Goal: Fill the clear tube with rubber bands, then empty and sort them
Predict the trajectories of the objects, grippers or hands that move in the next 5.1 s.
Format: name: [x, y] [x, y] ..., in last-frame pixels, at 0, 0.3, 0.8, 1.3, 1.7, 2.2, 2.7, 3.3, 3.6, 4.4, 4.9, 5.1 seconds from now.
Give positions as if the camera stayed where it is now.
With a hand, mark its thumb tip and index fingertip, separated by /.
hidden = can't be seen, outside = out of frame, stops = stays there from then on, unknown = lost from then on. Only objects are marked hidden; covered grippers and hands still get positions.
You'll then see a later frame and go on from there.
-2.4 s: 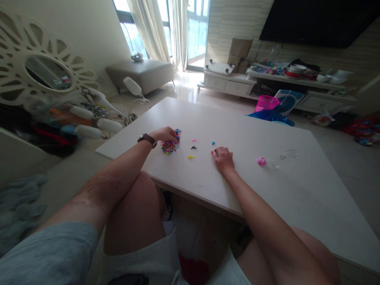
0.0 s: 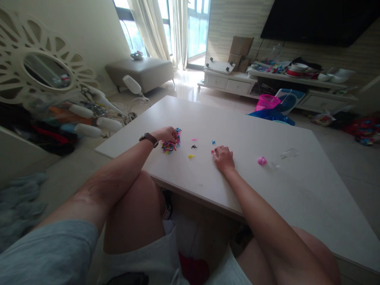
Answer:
pink rubber band: hidden hidden hidden [202, 146] [204, 146] [208, 146] [199, 138] [196, 140] hidden hidden hidden hidden
left hand: [176, 143]/[176, 142] [175, 144]/[175, 142] [182, 142]/[181, 143] [202, 147]/[201, 148] [209, 148]/[209, 148] [208, 146]/[208, 146] [200, 138]/[199, 137] [196, 139]/[196, 138] [205, 146]/[206, 144] [207, 150]/[206, 147] [196, 143]/[196, 142] [193, 146]/[194, 145]
right hand: [215, 153]/[214, 152] [215, 153]/[214, 152] [215, 152]/[214, 151] [208, 158]/[207, 151] [208, 158]/[207, 149] [208, 158]/[207, 151] [209, 158]/[208, 152] [209, 157]/[209, 152] [209, 158]/[209, 148] stops

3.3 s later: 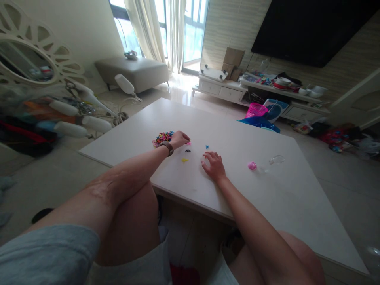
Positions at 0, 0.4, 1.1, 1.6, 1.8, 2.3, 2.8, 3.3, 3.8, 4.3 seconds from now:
yellow rubber band: hidden hidden hidden hidden hidden hidden [200, 153] [185, 158] hidden hidden
left hand: [190, 143]/[190, 142] [199, 150]/[199, 148] [201, 154]/[200, 152] [190, 147]/[190, 146] [186, 150]/[188, 149] [189, 149]/[190, 147] [200, 152]/[200, 152] [185, 157]/[186, 157] [180, 153]/[181, 152] [170, 150]/[171, 148]

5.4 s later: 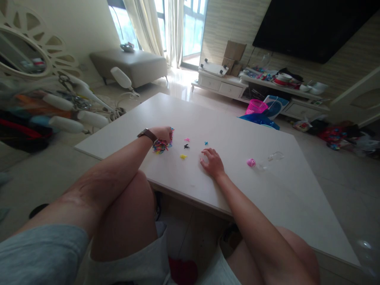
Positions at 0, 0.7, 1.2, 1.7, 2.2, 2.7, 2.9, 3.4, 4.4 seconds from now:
left hand: [168, 144]/[169, 143] [169, 144]/[170, 142] [184, 140]/[184, 139] [188, 139]/[190, 137] [181, 137]/[181, 134] [172, 146]/[171, 140] [169, 145]/[170, 140] [171, 140]/[172, 136] [182, 142]/[182, 141]

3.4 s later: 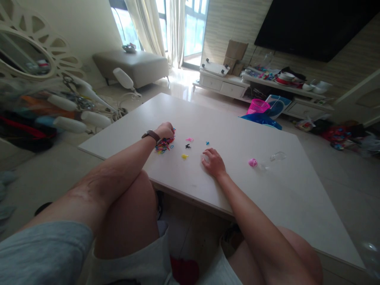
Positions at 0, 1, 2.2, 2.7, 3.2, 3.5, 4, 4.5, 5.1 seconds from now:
left hand: [173, 139]/[174, 136] [183, 142]/[183, 141] [200, 146]/[201, 146] [201, 149]/[204, 146] [201, 149]/[202, 148] [201, 150]/[202, 149] [202, 151]/[201, 150] [200, 149]/[201, 150] [198, 149]/[200, 150]

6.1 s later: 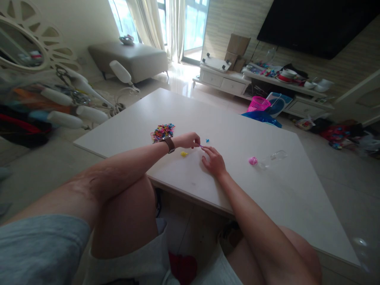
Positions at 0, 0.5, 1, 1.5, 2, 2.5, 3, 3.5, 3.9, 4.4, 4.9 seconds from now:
pink rubber band: [200, 146] [200, 147] [199, 148] [200, 148] [201, 147] [202, 146] [197, 137] [191, 132] [189, 137] hidden hidden
left hand: [198, 146]/[198, 147] [198, 147]/[199, 148] [197, 147]/[198, 148] [198, 147]/[197, 148] [199, 142]/[199, 142] [201, 144]/[202, 146] [197, 136]/[197, 137] [190, 132]/[189, 133] [189, 138]/[188, 138] [183, 132]/[184, 130] [171, 143]/[173, 141]
right hand: [204, 157]/[199, 148] [204, 157]/[199, 149] [204, 157]/[199, 148] [204, 157]/[200, 149] [205, 155]/[202, 147] [204, 156]/[201, 148] [209, 148]/[210, 142] [208, 147]/[208, 143] [209, 148]/[207, 144] stops

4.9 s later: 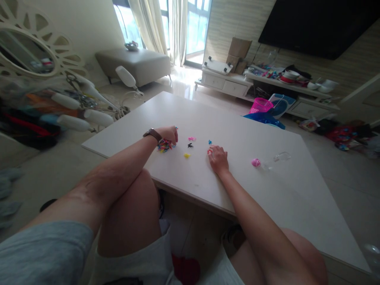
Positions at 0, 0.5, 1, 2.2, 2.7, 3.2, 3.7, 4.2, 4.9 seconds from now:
pink rubber band: hidden [183, 144] [199, 147] [197, 138] [194, 139] hidden hidden hidden hidden
left hand: [174, 145]/[176, 142] [182, 146]/[181, 144] [200, 147]/[199, 146] [198, 139]/[198, 138] [187, 133]/[188, 132] [172, 145]/[174, 142] [170, 145]/[171, 143] [172, 144]/[174, 142] [171, 147]/[174, 146]

